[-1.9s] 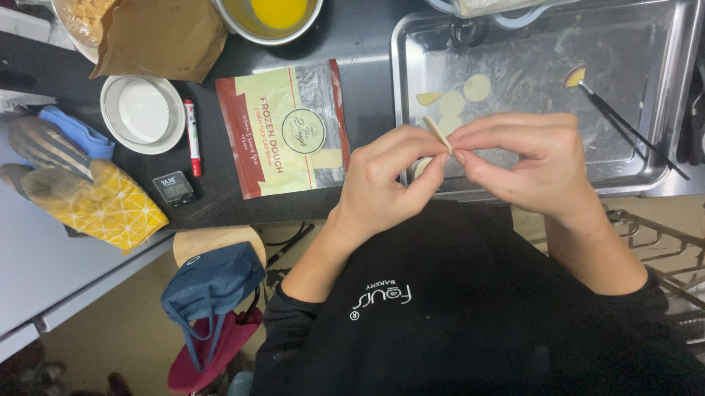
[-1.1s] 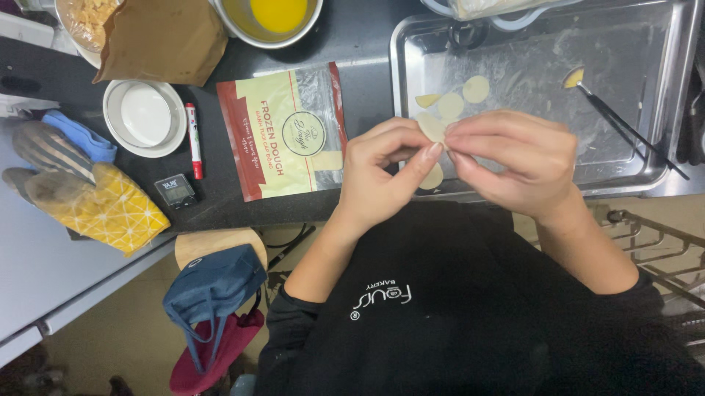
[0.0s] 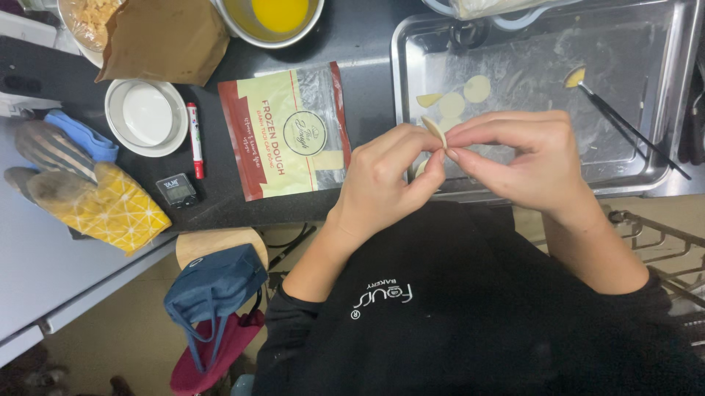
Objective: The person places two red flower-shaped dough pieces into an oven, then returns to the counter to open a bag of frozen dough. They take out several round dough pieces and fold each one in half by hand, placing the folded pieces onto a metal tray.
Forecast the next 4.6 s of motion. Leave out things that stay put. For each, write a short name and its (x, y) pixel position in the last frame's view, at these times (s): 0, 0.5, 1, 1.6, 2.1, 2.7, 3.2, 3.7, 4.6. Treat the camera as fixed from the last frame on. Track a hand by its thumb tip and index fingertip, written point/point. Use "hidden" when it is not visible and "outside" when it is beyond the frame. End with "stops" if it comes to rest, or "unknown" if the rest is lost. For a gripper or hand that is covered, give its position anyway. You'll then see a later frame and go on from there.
left hand: (440, 155)/(436, 146) (441, 156)/(437, 148) (440, 158)/(434, 150) (441, 160)/(437, 153) (445, 162)/(443, 155) (444, 164)/(440, 159) (444, 163)/(439, 158) (444, 163)/(440, 155) (445, 157)/(435, 146)

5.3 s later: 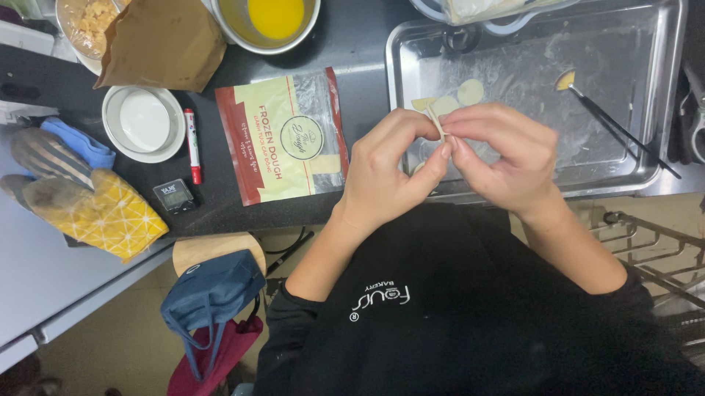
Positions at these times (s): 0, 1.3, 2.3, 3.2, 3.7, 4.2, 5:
round dough piece: (435, 122) (439, 135) (414, 147) hidden hidden (384, 131) (406, 137)
round dough piece: hidden (462, 109) (473, 105) (461, 111) (480, 116) (489, 115) (489, 115)
left hand: (443, 147)/(434, 136) (436, 141)/(438, 139) (422, 118)/(440, 115) (442, 113)/(441, 110) (413, 104)/(414, 101) (402, 117)/(404, 116) (400, 117)/(408, 115)
right hand: (451, 136)/(449, 125) (475, 100)/(460, 98) (478, 105)/(472, 95) (463, 114)/(457, 102) (479, 117)/(484, 114) (479, 138)/(499, 103) (481, 134)/(493, 108)

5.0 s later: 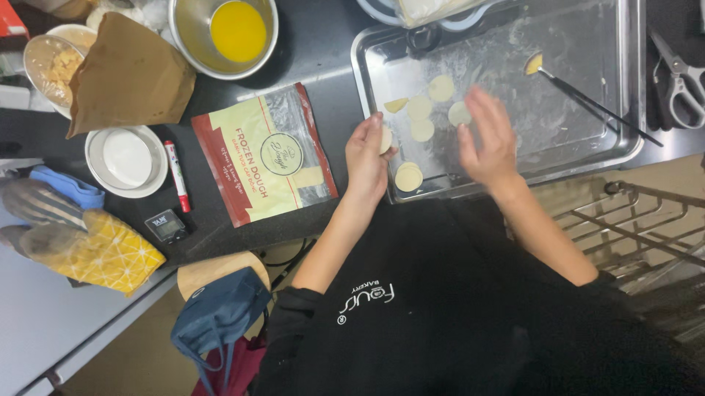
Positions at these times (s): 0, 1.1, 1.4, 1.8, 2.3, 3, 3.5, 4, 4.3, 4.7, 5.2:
round dough piece: (384, 140) (409, 130) (410, 134) (410, 139) (413, 143) (411, 130) (410, 129) (407, 134) stops
left hand: (375, 121)/(383, 117) (414, 155)/(417, 147) (415, 159)/(416, 150) (416, 164)/(417, 156) (418, 166)/(417, 157) (415, 154)/(411, 142) (415, 153)/(415, 142) (414, 151)/(415, 142) (412, 151)/(410, 145) (417, 159)/(409, 151) (415, 159)/(409, 149)
right hand: (456, 128)/(463, 102) (431, 146)/(429, 133) (431, 149)/(429, 138) (432, 155)/(429, 145) (436, 156)/(429, 146) (429, 153)/(427, 134) (431, 146)/(427, 131) (429, 146)/(425, 133) (426, 148)/(421, 135) stops

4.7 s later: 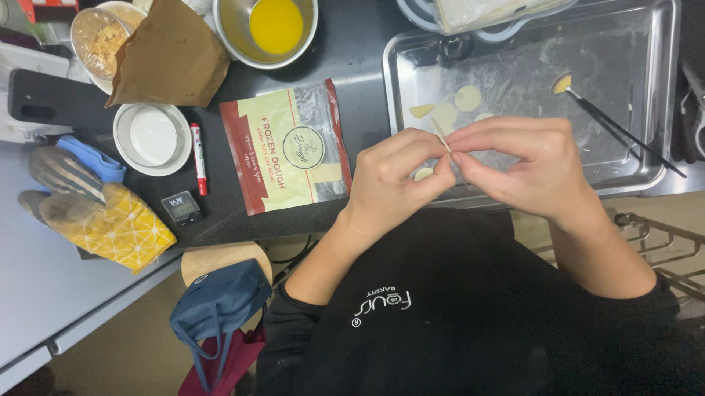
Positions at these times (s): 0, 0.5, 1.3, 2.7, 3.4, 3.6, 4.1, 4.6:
round dough piece: (442, 135) (440, 134) (442, 134) (420, 132) hidden hidden hidden (430, 183)
round dough piece: hidden hidden hidden (501, 129) (485, 130) (484, 131) (482, 131) (470, 100)
left hand: (450, 161)/(443, 152) (448, 161)/(444, 150) (446, 161)/(443, 148) (422, 122)/(416, 121) (447, 121)/(447, 104) (449, 120)/(447, 108) (448, 142)/(452, 130) (437, 185)/(431, 176)
right hand: (462, 153)/(456, 140) (462, 152)/(457, 141) (459, 151)/(456, 138) (502, 128)/(507, 122) (484, 132)/(492, 121) (483, 132)/(492, 123) (484, 131)/(488, 123) (467, 108)/(472, 88)

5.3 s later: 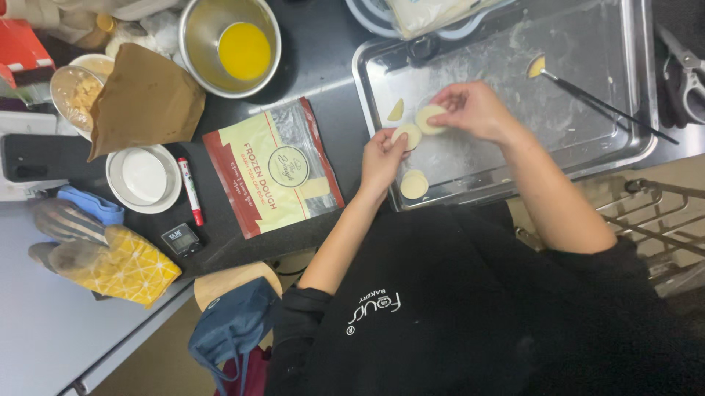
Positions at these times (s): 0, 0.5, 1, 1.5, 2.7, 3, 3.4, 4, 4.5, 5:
frozen dough bag: (273, 168) (273, 168) (275, 167) (287, 158) (291, 153) stops
round dough piece: (431, 119) (423, 130) (346, 160) hidden hidden hidden hidden hidden hidden hidden
stack of round dough pieces: (414, 185) (414, 185) (414, 185) (414, 185) (422, 124) (434, 116) (437, 113) (434, 121) (430, 144) (438, 160)
left hand: (406, 132)/(407, 130) (411, 140)/(407, 133) (315, 160)/(315, 163) (318, 160)/(313, 159) (423, 143)/(420, 132) (432, 145)/(430, 126) (436, 147)/(429, 127) (438, 150)/(429, 135) (428, 162)/(424, 154) (437, 188)/(434, 170)
right hand: (433, 123)/(433, 108) (421, 140)/(426, 128) (353, 153)/(341, 155) (325, 170)/(328, 165) (437, 146)/(434, 131) (447, 137)/(447, 128) (449, 136)/(447, 124) (448, 139)/(447, 126) (443, 161)/(444, 139) (451, 179)/(457, 157)

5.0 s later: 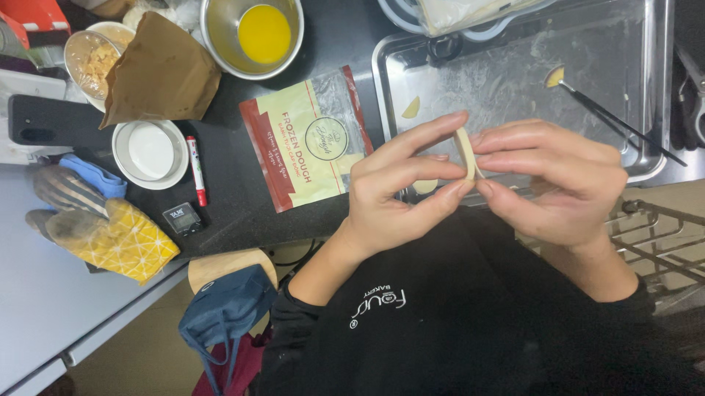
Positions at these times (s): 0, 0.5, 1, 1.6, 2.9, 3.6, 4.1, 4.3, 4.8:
stack of round dough pieces: (466, 155) (441, 150) (449, 135) (459, 133) (443, 145) (437, 135) (449, 127) stops
left hand: (460, 184)/(459, 165) (426, 154)/(420, 156) (437, 151)/(434, 141) (450, 164)/(453, 146) (444, 167)/(443, 159) (432, 151)/(427, 148) (447, 158)/(445, 142) stops
right hand: (476, 175)/(485, 153) (493, 133)/(487, 133) (475, 155)/(479, 140) (470, 153)/(470, 141) (459, 153)/(458, 142) (470, 148)/(474, 137) (464, 148)/(464, 137) (465, 147)/(465, 140) (461, 152)/(462, 140)

